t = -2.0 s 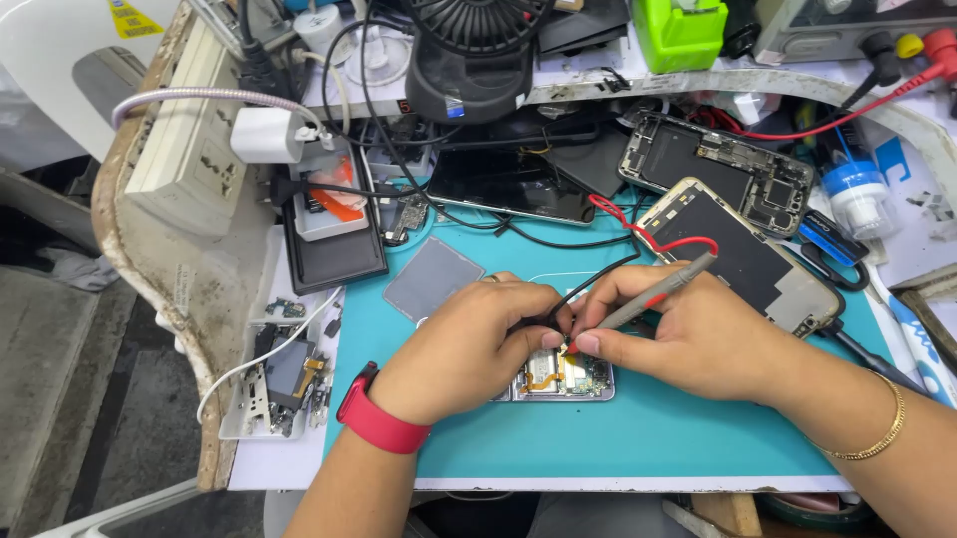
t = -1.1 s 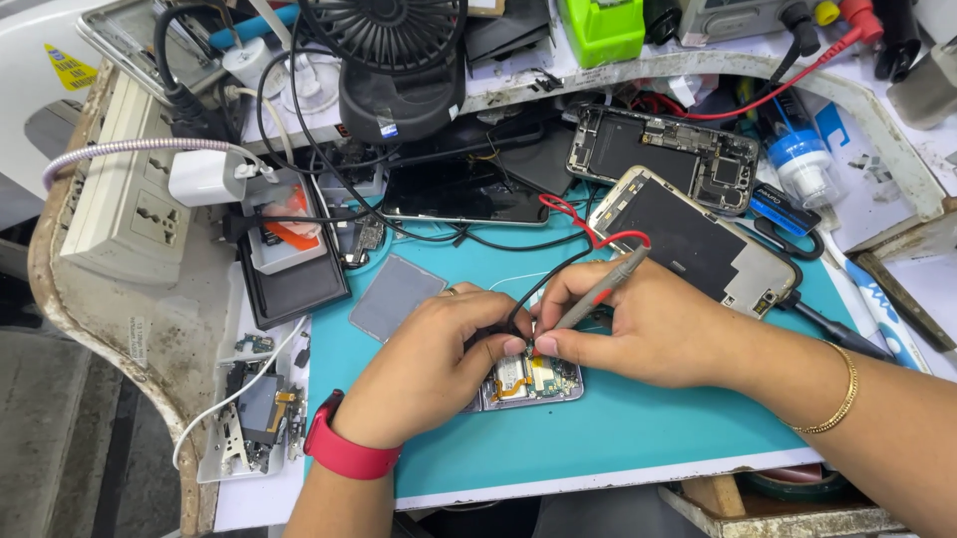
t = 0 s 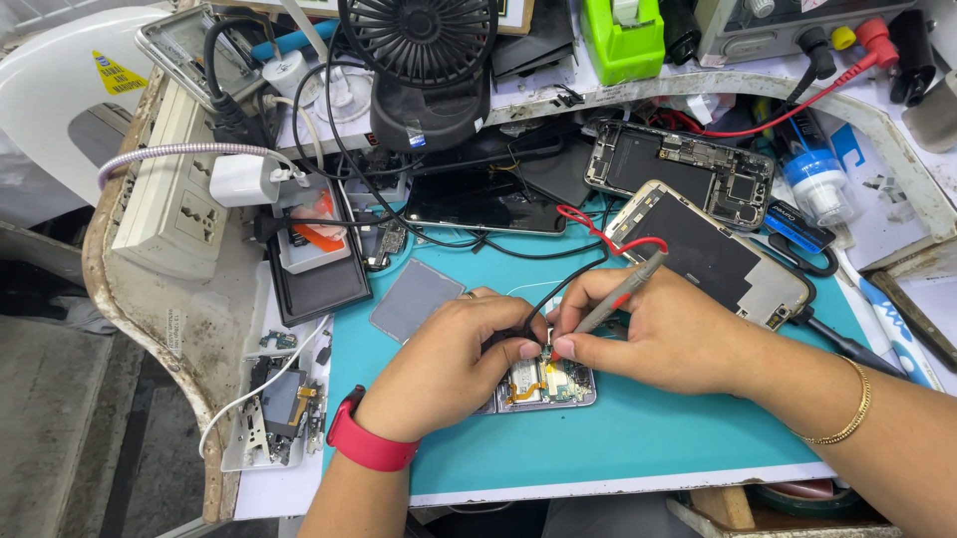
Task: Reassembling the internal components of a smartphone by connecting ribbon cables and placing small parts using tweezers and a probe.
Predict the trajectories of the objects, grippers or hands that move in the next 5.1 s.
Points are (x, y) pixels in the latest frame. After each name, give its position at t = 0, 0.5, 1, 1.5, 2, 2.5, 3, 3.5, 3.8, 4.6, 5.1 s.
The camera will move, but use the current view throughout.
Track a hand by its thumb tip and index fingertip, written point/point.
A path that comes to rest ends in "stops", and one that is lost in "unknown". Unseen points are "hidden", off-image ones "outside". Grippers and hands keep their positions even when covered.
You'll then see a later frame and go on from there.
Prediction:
left hand: (535, 344)/(531, 355) (533, 345)/(521, 356) (532, 340)/(505, 357) (530, 343)/(518, 354) (535, 343)/(511, 355) (534, 343)/(515, 355) (532, 343)/(513, 355) (532, 342)/(521, 354) (532, 344)/(528, 353) (532, 343)/(523, 352) (534, 344)/(532, 351)
right hand: (559, 348)/(565, 342) (561, 353)/(565, 349) (561, 360)/(563, 359) (556, 371)/(560, 366) (556, 372)/(557, 365) (555, 371)/(556, 365) (557, 368)/(555, 362) (557, 371)/(553, 362) (556, 372)/(555, 366) (556, 372)/(555, 366) (556, 373)/(571, 378)

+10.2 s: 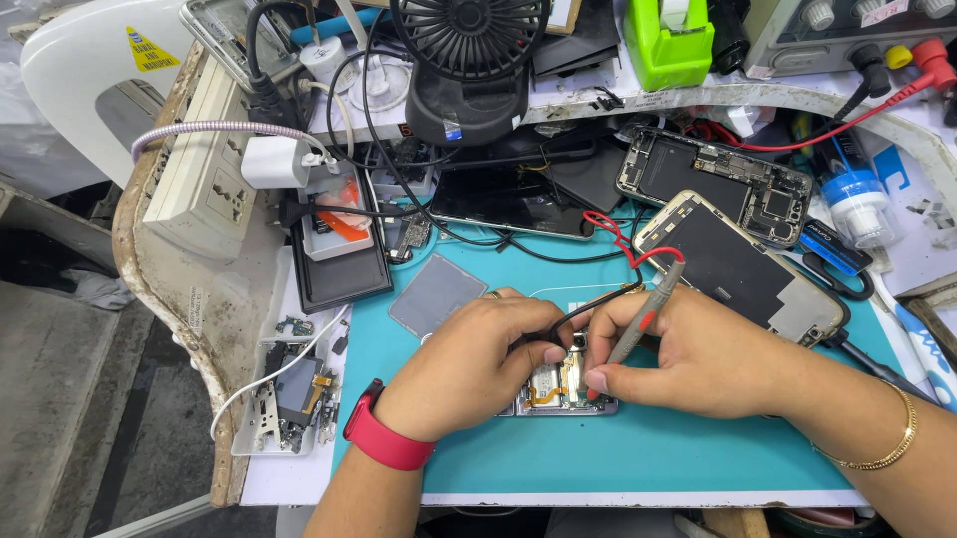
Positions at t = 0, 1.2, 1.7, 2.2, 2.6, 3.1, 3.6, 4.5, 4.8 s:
right hand: (586, 383)/(600, 383) (597, 377)/(603, 382) (606, 374)/(616, 378) (603, 382)/(609, 381) (602, 378)/(614, 380) (601, 374)/(613, 378) (600, 373)/(615, 378) (612, 373)/(621, 372) (613, 374)/(619, 376)

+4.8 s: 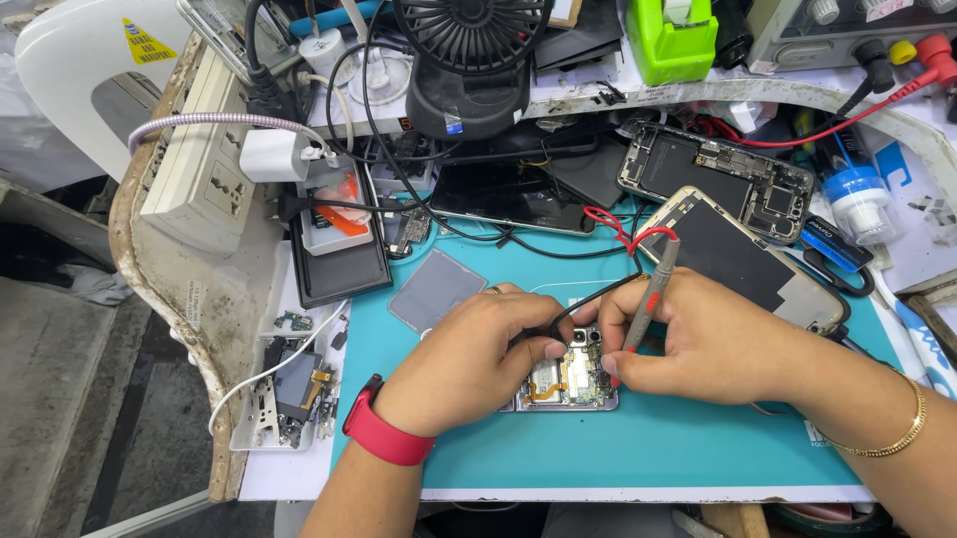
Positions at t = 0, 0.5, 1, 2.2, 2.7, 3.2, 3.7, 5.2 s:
right hand: (614, 368)/(621, 370) (613, 367)/(618, 372) (610, 365)/(619, 367) (599, 359)/(607, 361) (599, 359)/(607, 361) (598, 361)/(608, 365) (594, 361)/(604, 365) (594, 345)/(605, 350)

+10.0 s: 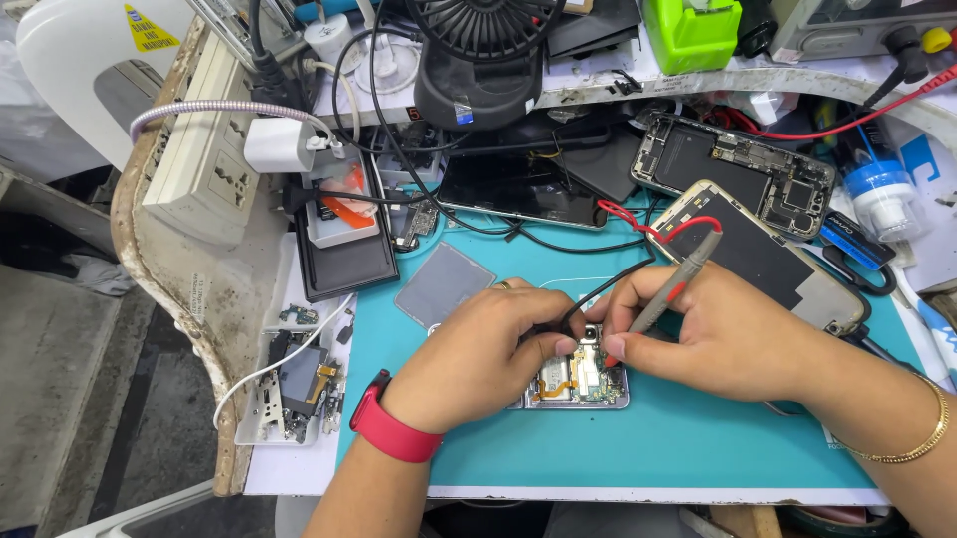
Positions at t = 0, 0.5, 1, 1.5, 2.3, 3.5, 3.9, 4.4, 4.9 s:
gray and red multimeter probe: (668, 293) (674, 279) (674, 282) (671, 285) (672, 281) (674, 277) stops
right hand: (610, 349)/(619, 351) (617, 327)/(631, 329) (623, 337)/(636, 338) (617, 338)/(626, 342) (608, 330)/(620, 330) (610, 322)/(617, 326) (608, 314)/(617, 322) stops

